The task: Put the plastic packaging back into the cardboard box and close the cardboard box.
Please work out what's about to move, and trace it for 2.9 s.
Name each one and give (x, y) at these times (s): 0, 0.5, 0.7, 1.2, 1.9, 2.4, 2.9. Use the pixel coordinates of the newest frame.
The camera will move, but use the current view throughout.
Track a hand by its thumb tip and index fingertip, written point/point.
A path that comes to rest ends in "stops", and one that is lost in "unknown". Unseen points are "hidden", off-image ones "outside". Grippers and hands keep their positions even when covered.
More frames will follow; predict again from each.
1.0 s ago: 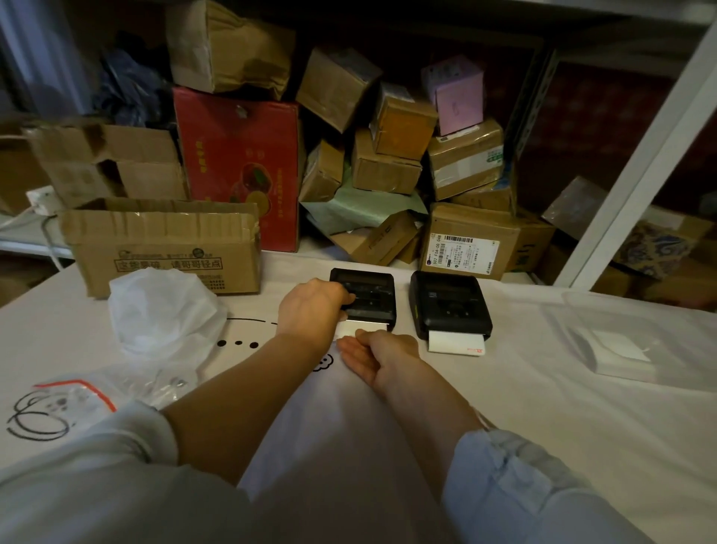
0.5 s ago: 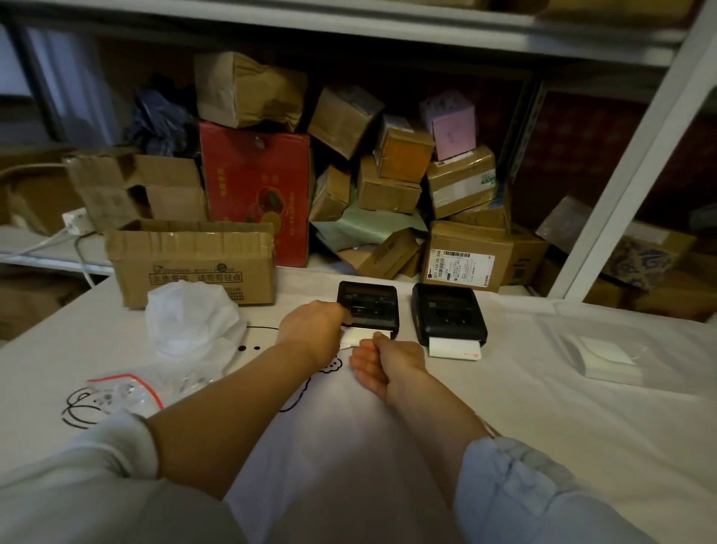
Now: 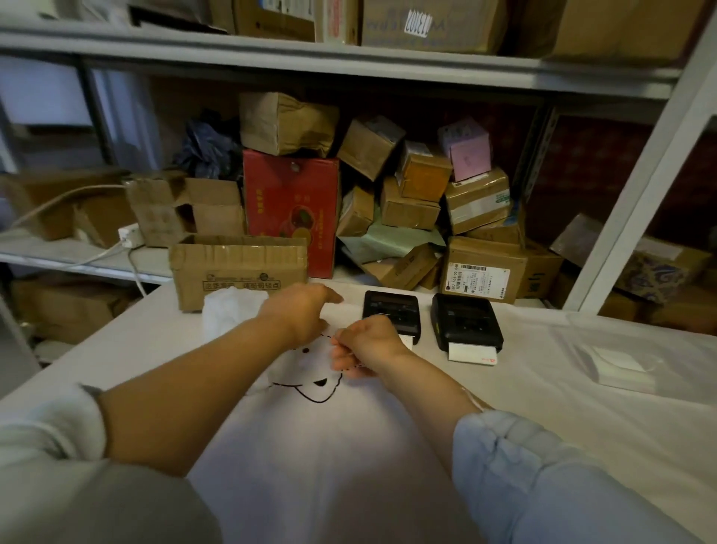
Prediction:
white and clear plastic packaging: (230, 314) (233, 351) (250, 327) (250, 188) hidden hidden hidden
brown cardboard box with printed text: (240, 269) (240, 269) (240, 269) (240, 269) (236, 291) (252, 289) (257, 285)
left hand: (330, 319)/(344, 287) (228, 394)/(255, 326) (251, 335)/(256, 326) (238, 191)/(245, 171) (267, 295)/(255, 292) (270, 292)/(262, 259) (288, 279)/(294, 237)
right hand: (342, 333)/(331, 343) (226, 393)/(253, 303) (226, 346)/(254, 295) (266, 200)/(268, 187) (258, 265)/(262, 263) (271, 255)/(276, 261) (286, 254)/(294, 242)

